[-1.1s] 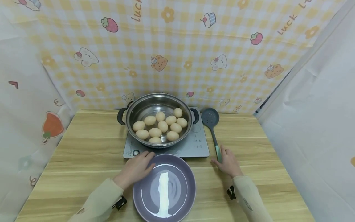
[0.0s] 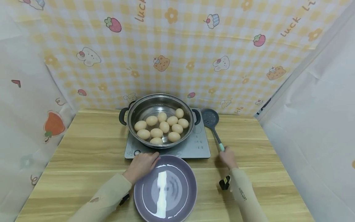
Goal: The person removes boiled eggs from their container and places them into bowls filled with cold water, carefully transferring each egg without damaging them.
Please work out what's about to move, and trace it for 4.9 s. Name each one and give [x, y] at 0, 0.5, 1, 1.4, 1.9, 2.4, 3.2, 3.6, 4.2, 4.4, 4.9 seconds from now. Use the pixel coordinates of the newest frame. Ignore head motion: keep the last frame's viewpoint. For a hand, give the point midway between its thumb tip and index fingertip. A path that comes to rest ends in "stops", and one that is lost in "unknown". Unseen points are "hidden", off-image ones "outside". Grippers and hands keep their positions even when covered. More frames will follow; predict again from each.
gray slotted spoon with mint handle: [214, 129] [222, 123] [218, 107] [199, 102] [193, 104] [190, 107] [189, 116] [190, 124] [180, 129] [177, 130] [174, 127]
light brown egg: [179, 113] [179, 113] [179, 113] [179, 113] [179, 113] [179, 113] [181, 124] [172, 128] [157, 130] [154, 130] [151, 126]
light brown egg: [183, 123] [183, 123] [183, 123] [183, 123] [183, 123] [183, 123] [178, 133] [172, 138] [158, 139] [155, 139] [147, 136]
light brown egg: [177, 128] [177, 128] [177, 128] [177, 128] [177, 128] [177, 128] [169, 135] [161, 139] [147, 137] [144, 135] [138, 129]
right hand: [221, 152] [234, 147] [239, 132] [224, 122] [217, 117] [215, 116] [220, 125] [220, 131] [210, 136] [206, 137] [200, 137]

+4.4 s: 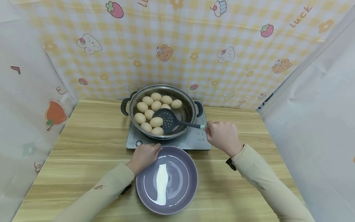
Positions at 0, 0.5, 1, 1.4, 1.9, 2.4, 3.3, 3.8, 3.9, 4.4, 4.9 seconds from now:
gray slotted spoon with mint handle: [180, 123] [177, 120] [175, 120] [180, 119] [187, 135] [196, 150] [194, 169] [192, 166] [192, 165] [197, 152] [193, 119]
light brown egg: [156, 122] [153, 118] [153, 114] [155, 112] [161, 129] [171, 145] [169, 175] [173, 191] stops
light brown egg: [158, 131] [149, 128] stops
light brown egg: [146, 127] [141, 121] stops
right hand: [209, 131] [202, 130] [200, 132] [208, 134] [224, 151] [234, 168] [228, 182] [227, 180] [227, 180] [233, 169] [222, 142]

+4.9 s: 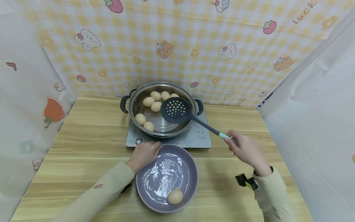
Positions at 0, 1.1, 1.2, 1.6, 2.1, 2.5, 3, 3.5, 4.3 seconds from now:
gray slotted spoon with mint handle: [194, 118] [171, 125] [171, 125] [172, 127] [174, 129] [183, 129] [194, 135] [197, 152] [193, 166]
light brown egg: [149, 126] [155, 130] [155, 130] [157, 128] [157, 128] [168, 122] [182, 128] [180, 151] [172, 173]
right hand: [223, 141] [201, 141] [201, 142] [201, 142] [202, 144] [211, 144] [228, 154] [233, 170] [225, 180]

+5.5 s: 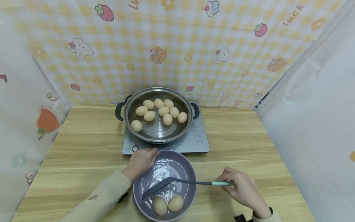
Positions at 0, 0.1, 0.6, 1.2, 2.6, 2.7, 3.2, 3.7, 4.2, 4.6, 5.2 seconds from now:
gray slotted spoon with mint handle: [179, 180] [180, 177] [184, 135] [160, 119] [159, 131] [159, 131] [164, 134] [170, 135] [189, 143] [195, 160] [194, 169]
light brown egg: [136, 126] [136, 126] [136, 126] [136, 126] [143, 130] [144, 131] [150, 133] [158, 129] [175, 139] [178, 159] [177, 174]
right hand: [218, 187] [219, 186] [219, 158] [190, 146] [186, 151] [185, 151] [189, 150] [198, 150] [222, 162] [233, 178] [231, 181]

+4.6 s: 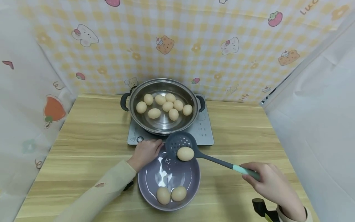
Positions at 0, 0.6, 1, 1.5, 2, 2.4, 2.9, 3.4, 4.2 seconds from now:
gray slotted spoon with mint handle: [200, 155] [200, 163] [195, 166] [190, 169] [189, 165] [197, 141] [184, 109] [177, 112] [173, 124]
light brown egg: [185, 154] [184, 168] [178, 173] [168, 182] [169, 171] stops
light brown egg: [154, 113] [154, 113] [154, 113] [154, 113] [154, 113] [154, 113] [154, 113] [154, 113] [154, 126]
right hand: [239, 174] [237, 177] [231, 179] [227, 180] [230, 177] [235, 161] [213, 136] [204, 135] [203, 142]

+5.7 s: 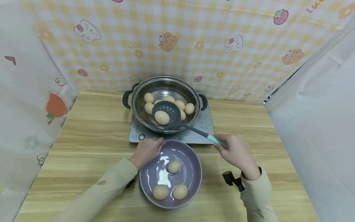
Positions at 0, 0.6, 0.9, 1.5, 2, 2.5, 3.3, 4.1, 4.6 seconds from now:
gray slotted spoon with mint handle: [183, 125] [201, 135] [203, 146] [201, 164] [200, 166] [198, 165] [201, 136] [199, 110] [194, 119]
light brown egg: [162, 118] [179, 129] [181, 143] [179, 169] [179, 176] [181, 177] [181, 171] stops
right hand: [212, 142] [236, 156] [241, 167] [239, 178] [238, 180] [238, 179] [241, 159] [237, 125] [233, 130]

